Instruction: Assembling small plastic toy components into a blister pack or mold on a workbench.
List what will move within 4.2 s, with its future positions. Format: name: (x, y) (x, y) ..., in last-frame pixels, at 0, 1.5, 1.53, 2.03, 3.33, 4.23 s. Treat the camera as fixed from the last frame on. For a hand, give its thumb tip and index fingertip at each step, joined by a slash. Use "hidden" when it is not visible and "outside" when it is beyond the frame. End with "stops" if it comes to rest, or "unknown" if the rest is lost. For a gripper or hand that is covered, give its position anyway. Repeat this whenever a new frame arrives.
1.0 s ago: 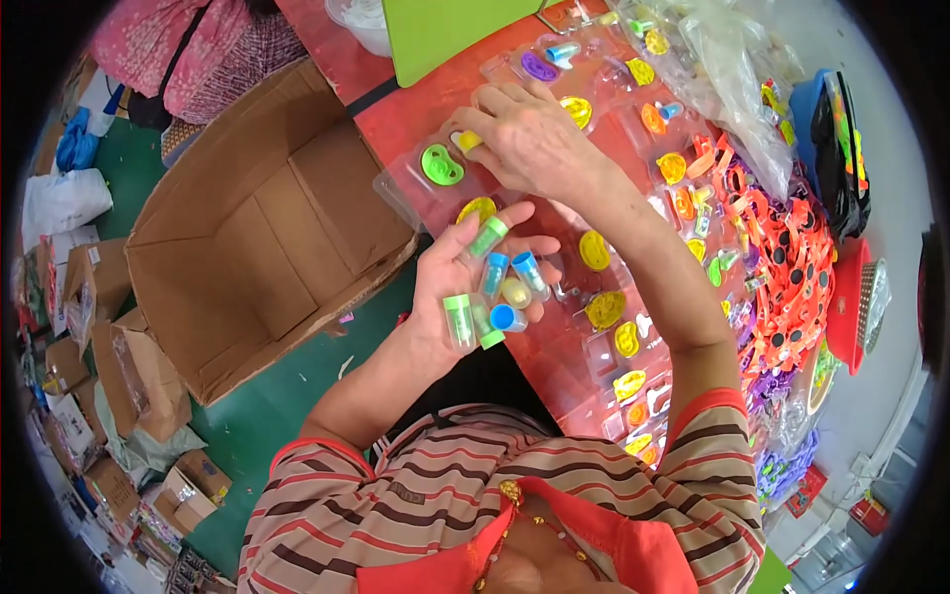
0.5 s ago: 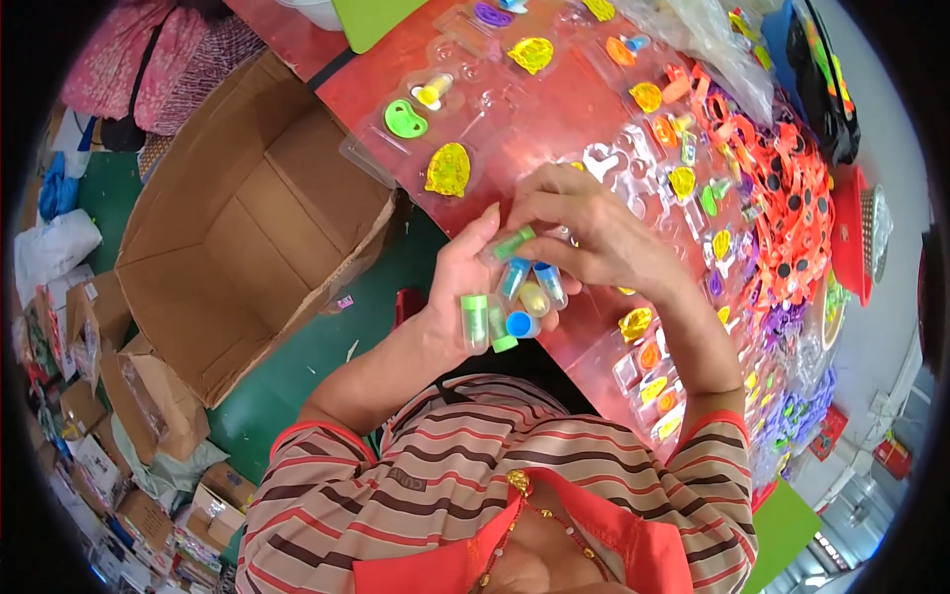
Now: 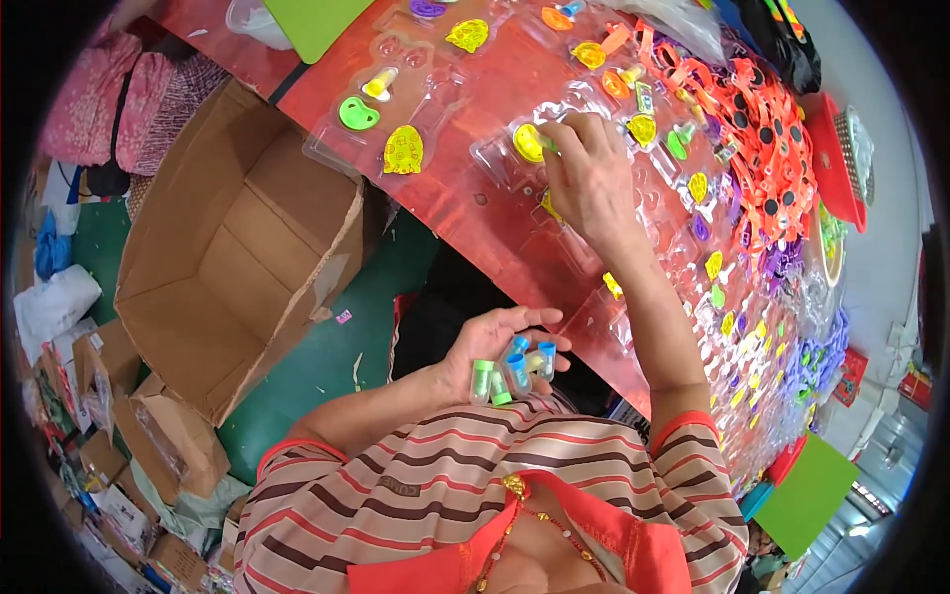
green-capped toy bottle: (549, 144) (561, 125) stops
green-capped toy bottle: (481, 380) (665, 120) (665, 116) (672, 193) (622, 203) (622, 203)
green-capped toy bottle: (499, 388) (557, 320) (555, 318) (529, 356) (636, 323) (588, 390)
blue-capped toy bottle: (546, 359) (595, 299) (593, 297) (572, 338) (712, 226) (711, 208)
yellow-capped toy bottle: (534, 362) (586, 295) (586, 293) (562, 331) (668, 293) (659, 331)
blue-capped toy bottle: (517, 349) (571, 283) (569, 281) (545, 322) (650, 303) (609, 373)
blue-capped toy bottle: (518, 370) (572, 304) (570, 302) (546, 340) (647, 293) (603, 360)
left hand: (515, 307)/(559, 316) (573, 233)/(614, 259) (573, 233)/(613, 258) (557, 290)/(588, 301) (658, 264)/(680, 270) (625, 325)/(646, 333)
right hand: (555, 150)/(550, 128) (678, 130)/(665, 128) (675, 124)/(664, 123) (682, 181)/(677, 181) (725, 226)/(720, 211) (668, 326)/(661, 314)

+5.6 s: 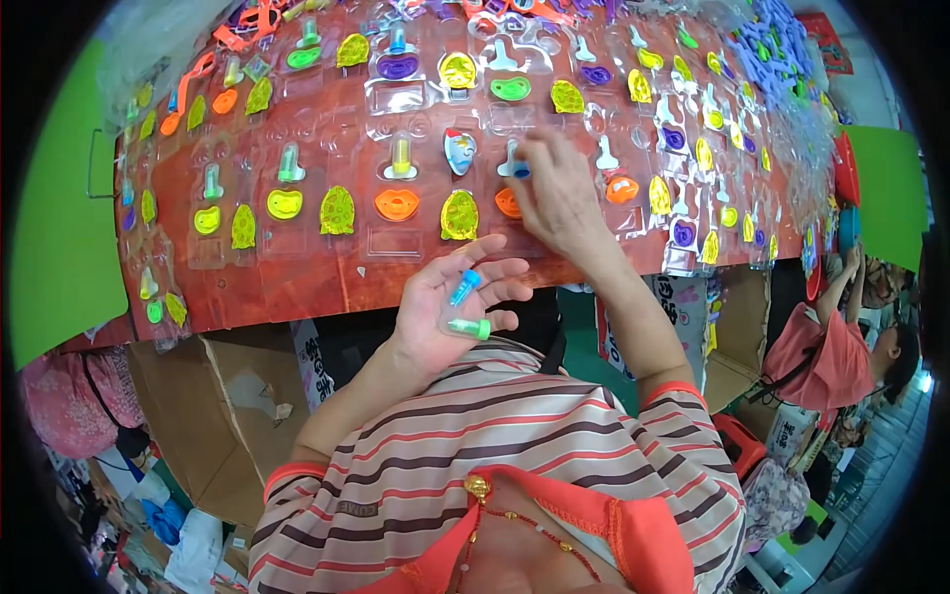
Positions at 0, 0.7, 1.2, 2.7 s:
green-capped toy bottle: (469, 327) (526, 109) (520, 47) (528, 50)
blue-capped toy bottle: (465, 288) (482, 146) (436, 153) (624, 42)
left hand: (455, 252)/(501, 240) (439, 105)/(473, 90) (401, 116)/(441, 95) outside
right hand: (519, 179)/(524, 153) (519, 121)/(526, 102) (512, 53)/(518, 35) (612, 47)/(612, 30)

